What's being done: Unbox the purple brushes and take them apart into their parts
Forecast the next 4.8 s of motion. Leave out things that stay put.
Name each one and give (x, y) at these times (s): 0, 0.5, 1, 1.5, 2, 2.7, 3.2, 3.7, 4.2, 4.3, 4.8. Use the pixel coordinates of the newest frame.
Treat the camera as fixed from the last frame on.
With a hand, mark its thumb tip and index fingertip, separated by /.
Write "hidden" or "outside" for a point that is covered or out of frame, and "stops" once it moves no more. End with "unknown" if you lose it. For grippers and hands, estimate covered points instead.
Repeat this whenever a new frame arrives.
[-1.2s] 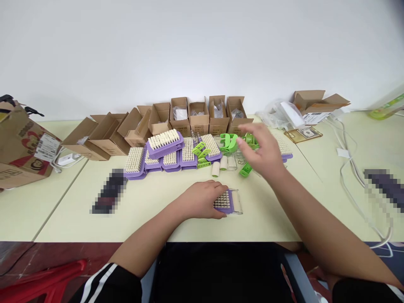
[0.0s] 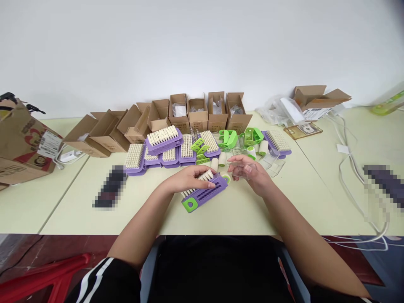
purple brush with cream bristles: (203, 189) (205, 170) (209, 175) (216, 173) (219, 178) (218, 174) (217, 177) (225, 185) (226, 183) (226, 183) (231, 184)
clear plastic cover: (241, 170) (254, 157) (264, 169) (256, 184) (254, 181) stops
cream lint roller with green ends: (225, 178) (211, 147) (214, 154) (225, 164) (230, 172) (231, 168) (231, 175) (232, 181) (231, 173) (231, 174) (240, 162)
green plastic brush insert: (190, 204) (193, 187) (203, 195) (216, 193) hidden hidden hidden hidden hidden hidden hidden
left hand: (214, 187)/(218, 177) (197, 156)/(212, 159) (207, 169)/(212, 155) (220, 187)/(215, 157) (221, 192)/(221, 162) (227, 190)/(222, 159) (219, 175)/(220, 169) (218, 187)/(223, 183) (217, 186)/(218, 187) (218, 186)/(219, 186) (235, 214)/(226, 167)
right hand: (243, 167)/(229, 162) (252, 162)/(258, 142) (256, 169)/(261, 153) (250, 188)/(249, 176) (248, 185)/(250, 171) (222, 170)/(231, 179) (221, 182)/(233, 180) (225, 189)/(223, 179) (224, 179)/(223, 175) (226, 177)/(225, 174) (243, 163)/(231, 164)

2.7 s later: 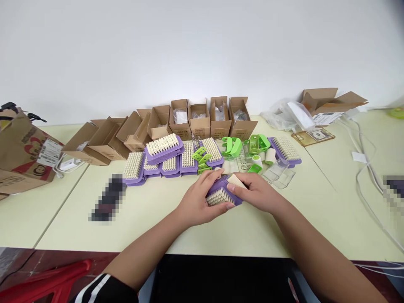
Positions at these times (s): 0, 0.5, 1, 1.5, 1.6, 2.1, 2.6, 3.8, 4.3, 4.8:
purple brush with cream bristles: (222, 193) (219, 198) (228, 208) (232, 207) (232, 206) (236, 205) (219, 186) (209, 190) (205, 182) (200, 178)
cream lint roller with green ends: (236, 183) (236, 191) (236, 199) (236, 190) (237, 191) (245, 178) (254, 160) hidden hidden hidden
left hand: (232, 208)/(226, 172) (223, 192)/(224, 184) (221, 207)/(228, 203) (220, 205)/(222, 207) (222, 206)/(224, 207) (241, 236)/(231, 182) (224, 196)/(213, 174) (204, 178)/(206, 172) (197, 175)/(199, 167) (185, 168)/(191, 163)
right hand: (227, 185)/(236, 194) (225, 200)/(238, 197) (229, 209)/(227, 198) (229, 198)/(228, 193) (231, 196)/(229, 191) (251, 182)/(236, 180) (251, 163)/(252, 156) (230, 188)/(223, 183) (230, 184)/(222, 182) (207, 209)/(217, 171)

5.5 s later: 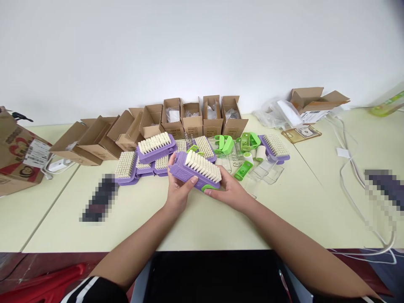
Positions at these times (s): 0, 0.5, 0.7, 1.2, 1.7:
purple brush with cream bristles: (196, 171) (197, 171) (198, 170) (194, 167) (186, 161)
green plastic brush insert: (209, 189) (211, 188) (214, 185) (216, 178) (220, 172)
left hand: (196, 177)/(177, 154) (195, 176)/(177, 157) (195, 174)/(180, 157) (191, 171)/(176, 155) (180, 163)/(175, 153)
right hand: (205, 190)/(206, 169) (208, 191)/(207, 171) (210, 187)/(210, 170) (212, 184)/(211, 169) (215, 180)/(216, 169)

